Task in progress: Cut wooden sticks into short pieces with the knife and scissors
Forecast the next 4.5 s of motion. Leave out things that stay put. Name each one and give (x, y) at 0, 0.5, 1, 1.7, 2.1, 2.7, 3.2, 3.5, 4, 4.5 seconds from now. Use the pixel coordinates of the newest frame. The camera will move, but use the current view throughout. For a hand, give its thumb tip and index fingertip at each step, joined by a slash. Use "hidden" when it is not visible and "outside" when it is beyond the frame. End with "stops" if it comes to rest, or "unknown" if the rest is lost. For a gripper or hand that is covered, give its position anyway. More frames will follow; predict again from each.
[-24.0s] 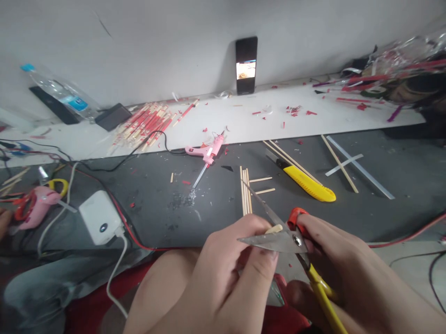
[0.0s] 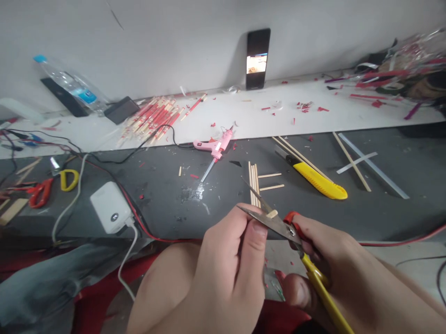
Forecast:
wooden stick: (269, 216) (270, 217) (270, 217) (269, 226) (265, 225) (269, 225) (272, 221) (267, 220) (275, 235) (294, 261)
left hand: (260, 219)/(275, 236) (262, 222)/(274, 244) (257, 223)/(277, 237) (249, 231)/(269, 234) (244, 230)/(254, 225) (257, 226)/(272, 231) (259, 223)/(269, 243) (251, 222)/(264, 239) (257, 239)/(278, 255) (253, 259)/(283, 284)
right hand: (280, 284)/(286, 267) (288, 282)/(288, 268) (279, 286)/(296, 281) (286, 273)/(299, 279) (282, 261)/(298, 270) (286, 268)/(301, 276) (296, 263)/(310, 280) (279, 257)/(293, 267) (291, 250)/(296, 251) (306, 244)/(288, 226)

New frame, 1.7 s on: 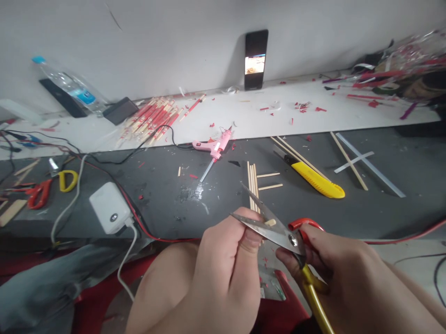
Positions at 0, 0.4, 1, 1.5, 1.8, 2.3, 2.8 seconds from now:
wooden stick: (267, 225) (263, 224) (267, 223) (269, 220) (265, 219) (273, 234) (291, 259)
left hand: (247, 229)/(267, 232) (243, 229)/(252, 224) (255, 225)/(270, 230) (257, 221)/(267, 241) (250, 221)/(262, 237) (255, 238)/(276, 253) (251, 257)/(280, 281)
right hand: (284, 271)/(297, 277) (280, 259)/(296, 268) (284, 266)/(299, 274) (294, 262)/(308, 278) (277, 256)/(291, 265) (289, 249)/(294, 249) (304, 243)/(286, 225)

